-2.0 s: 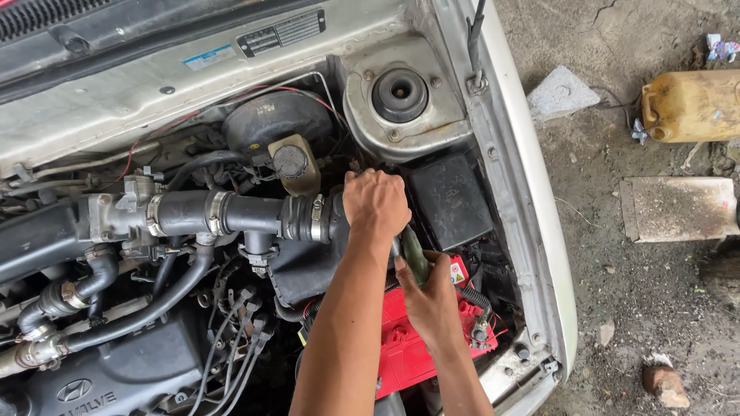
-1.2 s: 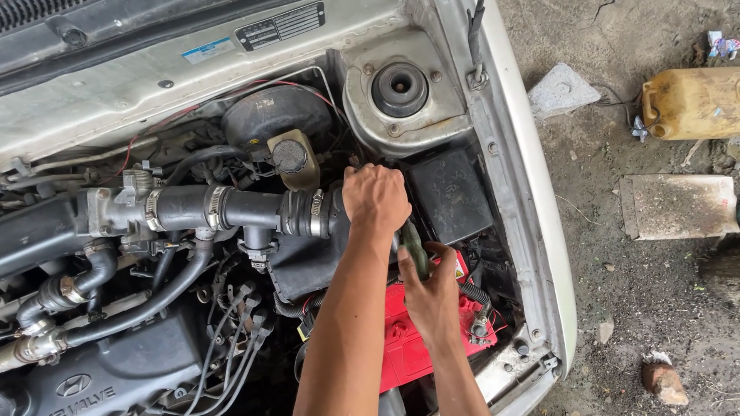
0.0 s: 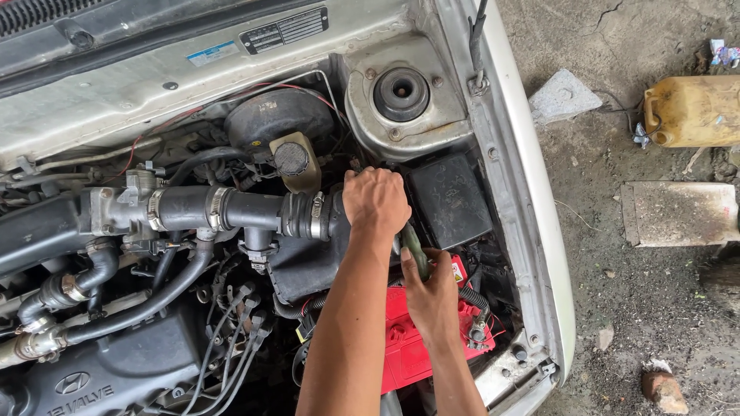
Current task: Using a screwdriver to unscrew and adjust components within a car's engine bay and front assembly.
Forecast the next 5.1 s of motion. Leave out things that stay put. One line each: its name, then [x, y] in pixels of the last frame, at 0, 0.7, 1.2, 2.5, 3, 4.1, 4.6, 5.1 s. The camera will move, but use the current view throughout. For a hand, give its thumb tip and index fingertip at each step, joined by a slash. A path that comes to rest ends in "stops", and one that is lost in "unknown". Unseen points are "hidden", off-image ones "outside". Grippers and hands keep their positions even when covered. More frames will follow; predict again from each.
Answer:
green-handled screwdriver: [410, 239] [409, 240] [409, 239] [416, 241] [369, 312] [233, 294] [246, 294] [240, 295]
left hand: [398, 199]/[392, 194] [398, 199]/[392, 191] [388, 195]/[390, 200] [393, 197]/[395, 196] [346, 228]/[325, 194] [303, 195]/[295, 199] [307, 198]/[298, 199] [297, 198]/[295, 200]
right hand: [404, 251]/[412, 259] [415, 249]/[408, 279] [403, 247]/[405, 257] [427, 257]/[418, 275] [379, 354]/[396, 340] [237, 317]/[226, 299] [252, 343]/[218, 341] [269, 352]/[208, 348]

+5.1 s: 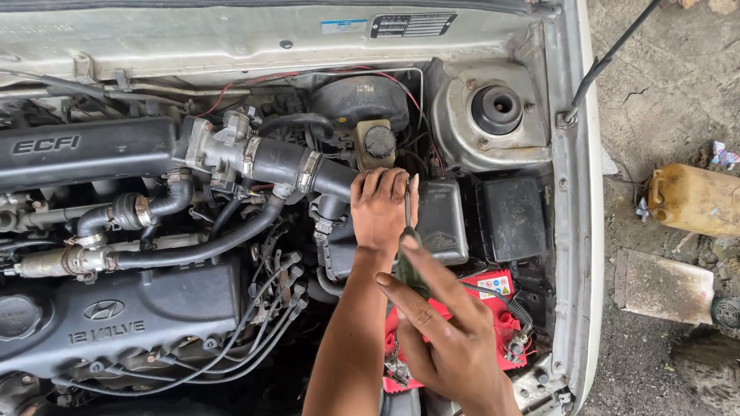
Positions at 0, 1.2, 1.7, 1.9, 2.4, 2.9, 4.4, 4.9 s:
green-handled screwdriver: [409, 240] [416, 231] [418, 234] [422, 245] [356, 379] outside [171, 394] [180, 409]
left hand: [412, 175]/[405, 177] [410, 174]/[407, 181] [411, 175]/[407, 183] [427, 181]/[402, 156] [349, 266]/[328, 238] [206, 314]/[194, 302] [160, 311]/[148, 308] [194, 325]/[177, 291]
right hand: [419, 301]/[382, 280] [416, 275]/[413, 264] [416, 279]/[412, 267] [429, 300]/[412, 287] outside/[385, 400] outside outside/[181, 394] outside/[199, 412]

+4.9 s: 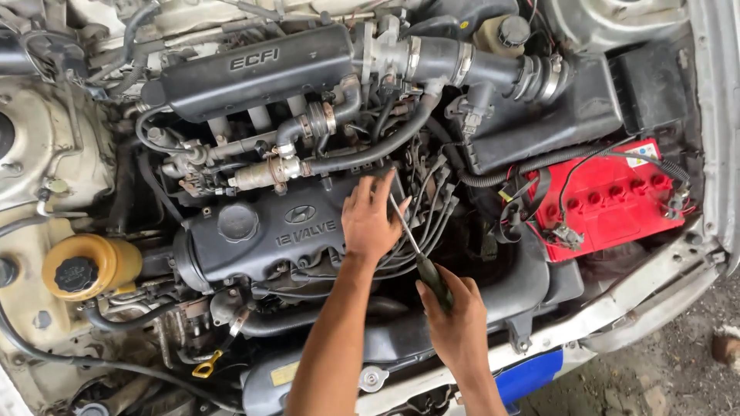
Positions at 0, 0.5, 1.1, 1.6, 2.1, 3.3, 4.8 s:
green-handled screwdriver: [422, 261] [479, 203] [458, 196] [431, 181] [447, 191] [454, 198] [446, 204]
left hand: [409, 199]/[391, 170] [414, 206]/[415, 181] [431, 205]/[437, 177] [422, 209]/[417, 200] [428, 201]/[431, 181] [430, 204]/[429, 186] [426, 207]/[427, 186]
right hand: [422, 286]/[434, 266] [483, 210]/[508, 198] [447, 200]/[460, 186] [412, 178]/[425, 160] [460, 188]/[445, 158] [454, 202]/[448, 182] [451, 206]/[444, 185]

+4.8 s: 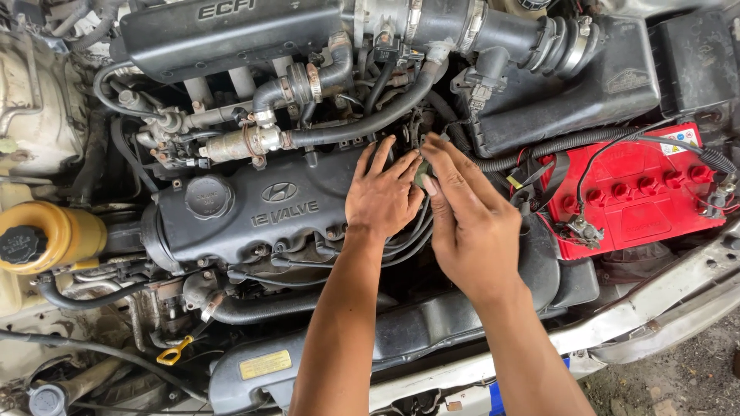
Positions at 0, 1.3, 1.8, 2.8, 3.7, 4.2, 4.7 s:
green-handled screwdriver: [422, 172] [430, 175] [455, 205] [447, 206] [441, 203] [424, 212] [427, 209]
left hand: [414, 186]/[418, 163] [416, 187]/[416, 159] [422, 204]/[424, 157] [424, 203]/[429, 187] [425, 201]/[423, 192] stops
right hand: [429, 176]/[419, 147] [423, 180]/[420, 143] [458, 211]/[465, 185] [458, 209]/[466, 189] [432, 200]/[440, 179] [434, 215]/[422, 191] [430, 210]/[431, 183]

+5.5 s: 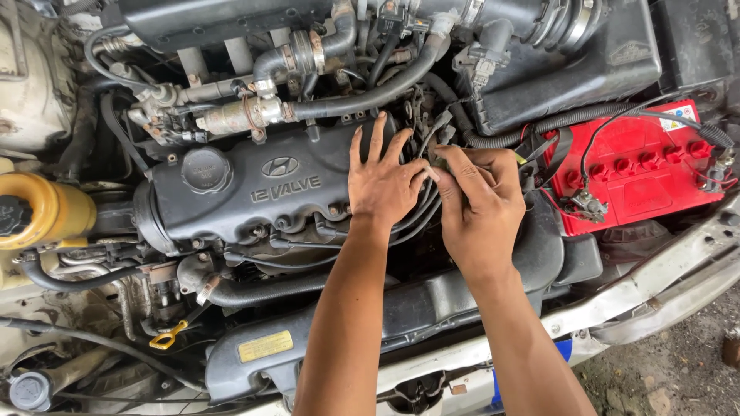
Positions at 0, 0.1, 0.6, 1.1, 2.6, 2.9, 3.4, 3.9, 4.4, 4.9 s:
green-handled screwdriver: [441, 169] [437, 165] [438, 163] [436, 162] [440, 158] [475, 190] [397, 213] [397, 206] [396, 197] [390, 185]
left hand: [427, 175]/[424, 168] [427, 172]/[424, 167] [427, 173]/[425, 169] [423, 175]/[422, 166] [424, 175]/[422, 166] [378, 197]/[406, 155] [375, 213]/[393, 181] [379, 214]/[401, 175] [395, 201]/[410, 177] [393, 202]/[403, 187]
right hand: [437, 167]/[442, 143] [447, 157]/[443, 122] [441, 164]/[439, 129] [434, 166]/[439, 136] [433, 155]/[436, 138] [499, 186]/[522, 167] [398, 220]/[409, 202] [395, 213]/[413, 196] [389, 164]/[433, 177] [393, 190]/[411, 161]

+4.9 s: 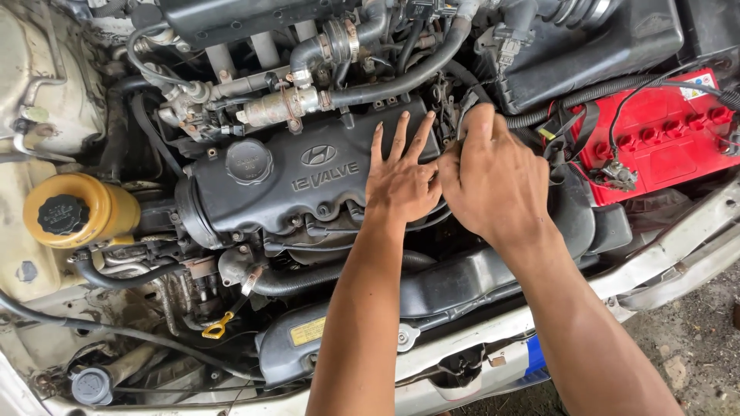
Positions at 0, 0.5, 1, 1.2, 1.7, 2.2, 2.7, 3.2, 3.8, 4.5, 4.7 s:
green-handled screwdriver: [451, 155] [453, 161] [455, 167] [456, 170] [463, 172] stops
left hand: [439, 177]/[444, 163] [442, 178]/[443, 162] [440, 177]/[445, 160] [439, 179]/[454, 146] [443, 177]/[456, 151] stops
right hand: [456, 158]/[471, 130] [441, 149]/[488, 146] [453, 153]/[473, 140] [455, 145]/[500, 145] [477, 144]/[491, 143] [469, 146]/[497, 149] [470, 141]/[505, 130] [468, 154]/[509, 153] [471, 146]/[505, 141] [477, 137]/[504, 146] [480, 138]/[508, 150]

